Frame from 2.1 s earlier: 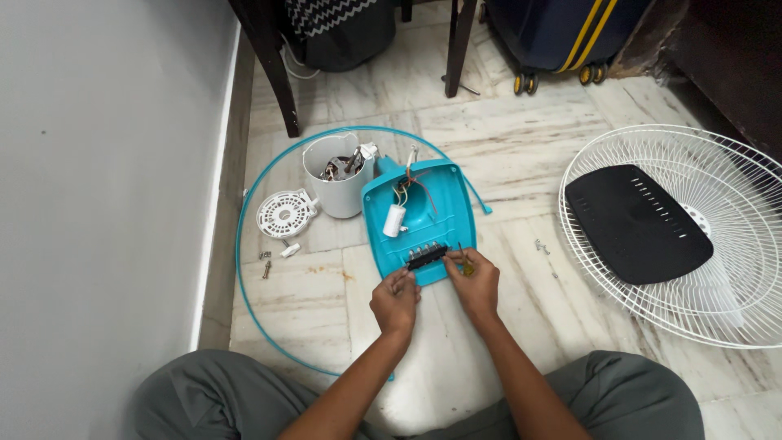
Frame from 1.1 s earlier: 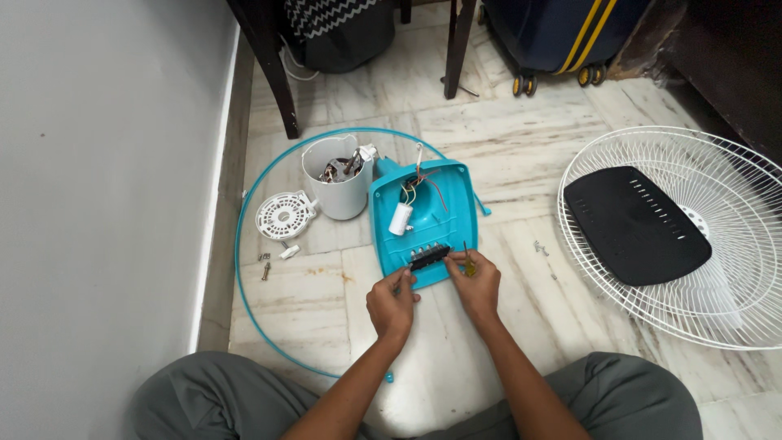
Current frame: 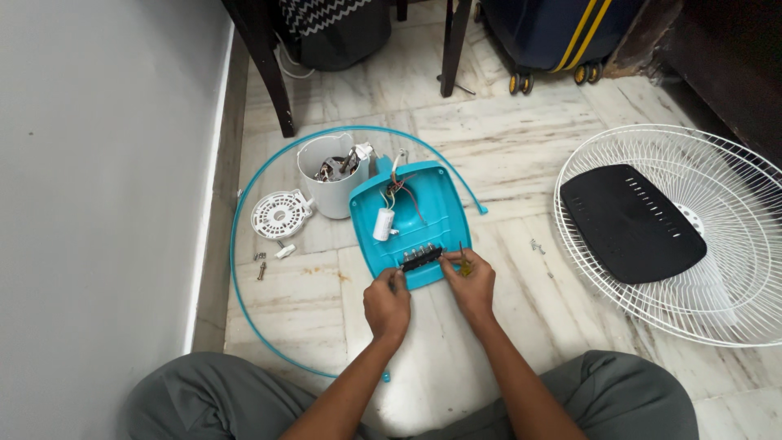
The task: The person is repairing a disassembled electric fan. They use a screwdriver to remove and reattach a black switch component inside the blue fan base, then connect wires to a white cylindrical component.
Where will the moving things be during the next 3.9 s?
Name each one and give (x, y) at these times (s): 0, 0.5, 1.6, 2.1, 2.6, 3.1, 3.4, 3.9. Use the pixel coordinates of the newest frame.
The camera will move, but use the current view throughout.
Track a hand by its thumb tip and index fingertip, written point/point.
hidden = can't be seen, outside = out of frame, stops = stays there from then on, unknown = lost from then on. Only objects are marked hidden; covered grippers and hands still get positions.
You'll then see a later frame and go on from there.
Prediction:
yellow-handled screwdriver: (464, 264) (467, 263) (470, 285) (478, 267) (462, 258) (461, 264) (472, 264) (470, 258)
right hand: (441, 259)/(443, 257) (444, 256)/(447, 252) (465, 293)/(468, 291) (455, 270)/(466, 256) (441, 256)/(444, 245) (443, 256)/(445, 251) (446, 259)/(448, 251) (446, 253)/(447, 242)

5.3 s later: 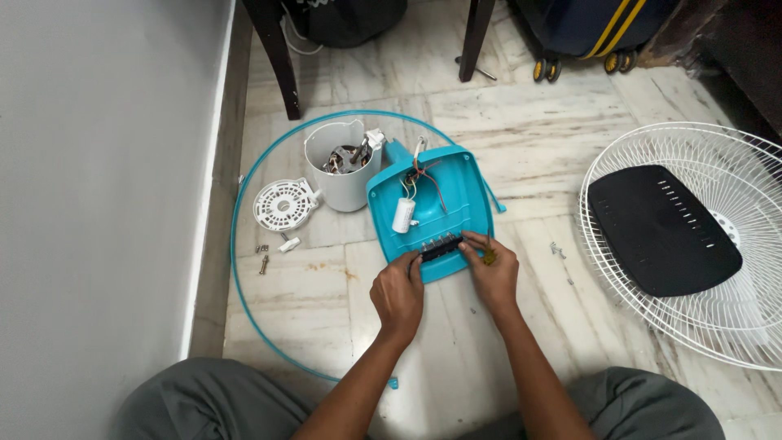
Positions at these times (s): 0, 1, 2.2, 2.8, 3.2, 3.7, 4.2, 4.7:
yellow-handled screwdriver: (489, 253) (491, 257) (489, 256) (496, 267) (484, 289) (495, 264) stops
left hand: (417, 260)/(415, 255) (418, 267)/(413, 255) (418, 259)/(424, 214) (437, 257)/(424, 210) stops
right hand: (461, 246)/(465, 232) (462, 251)/(466, 238) (460, 250)/(464, 238) (474, 272)/(480, 263) (476, 305)/(478, 302) (471, 254)/(471, 249) stops

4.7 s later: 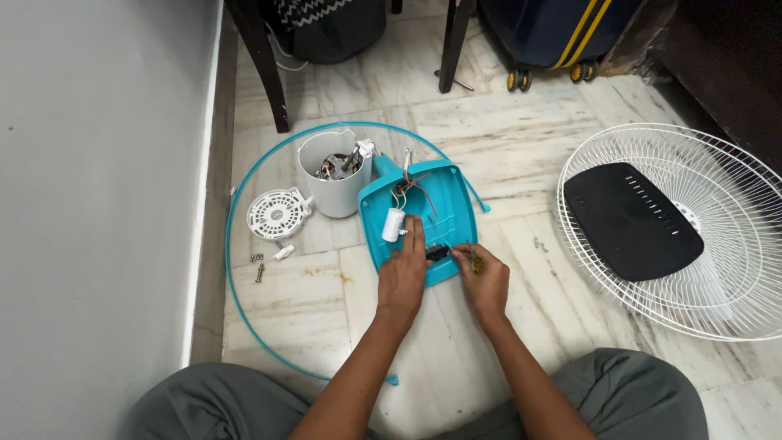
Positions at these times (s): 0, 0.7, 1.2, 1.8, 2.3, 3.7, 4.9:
right hand: (454, 252)/(458, 247) (463, 266)/(477, 256) (476, 283)/(478, 272) (475, 282)/(478, 271) (477, 282)/(479, 270) (469, 271)/(477, 263) (477, 262)/(463, 272)

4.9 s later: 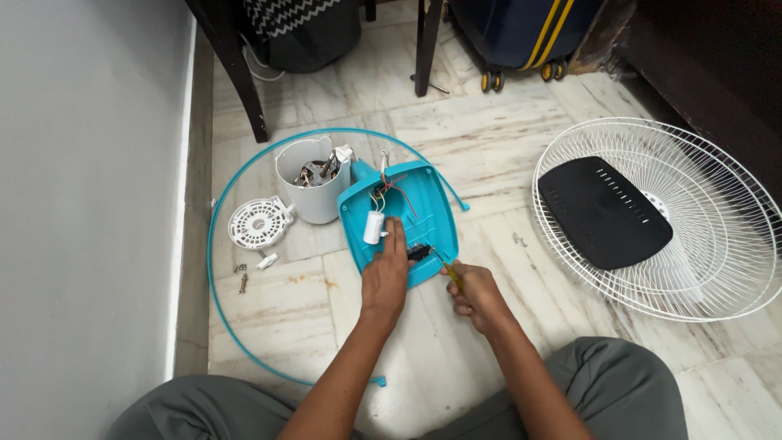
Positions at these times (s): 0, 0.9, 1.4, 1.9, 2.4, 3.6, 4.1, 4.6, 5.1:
yellow-handled screwdriver: (451, 273) (448, 266) (449, 265) (450, 270) (446, 264) (448, 266) (446, 261) (447, 264) (442, 256)

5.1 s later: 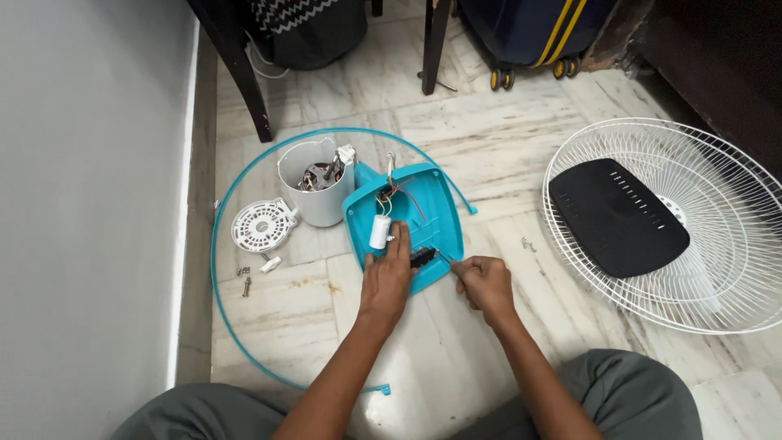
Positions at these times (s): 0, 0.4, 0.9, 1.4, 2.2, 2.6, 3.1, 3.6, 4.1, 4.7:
yellow-handled screwdriver: (451, 264) (450, 265) (452, 265) (450, 266) (548, 266) (542, 267) (450, 279) (427, 288) stops
left hand: (412, 272)/(399, 226) (413, 273)/(399, 227) (412, 273)/(399, 225) (411, 276)/(399, 229) (406, 287)/(405, 270) (378, 273)/(343, 254) (378, 268)/(365, 251) (387, 273)/(374, 244) stops
right hand: (453, 264)/(455, 272) (453, 266)/(453, 275) (448, 264)/(455, 268) (451, 264)/(451, 275) (546, 277)/(549, 273) (537, 272)/(542, 276) (421, 283)/(423, 280) (407, 286)/(407, 278) (405, 284)/(407, 277) (403, 284)/(404, 285)

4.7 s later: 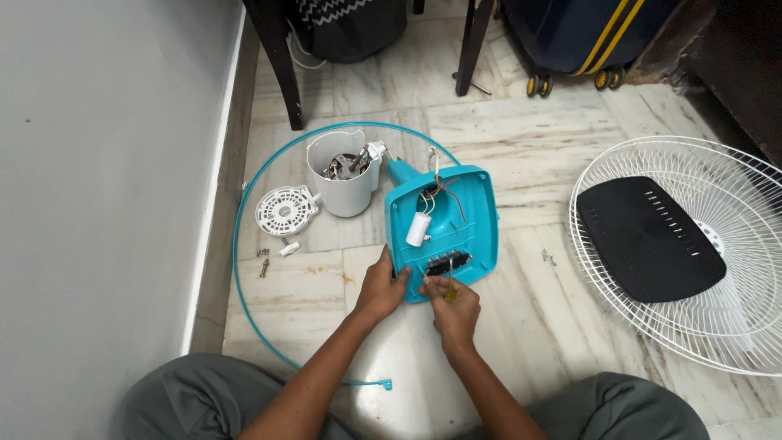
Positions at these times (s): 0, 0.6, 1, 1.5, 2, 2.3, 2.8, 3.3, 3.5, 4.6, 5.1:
left hand: (409, 268)/(399, 245) (411, 270)/(400, 247) (410, 270)/(398, 244) (409, 269)/(398, 244) (410, 271)/(398, 245) (411, 271)/(401, 249) (417, 273)/(407, 262) stops
right hand: (426, 281)/(426, 282) (442, 309)/(451, 296) (449, 310)/(453, 301) (450, 311)/(453, 300) (451, 307)/(455, 302) (448, 286)/(454, 284) (439, 285)/(445, 282) (427, 280)/(428, 271) stops

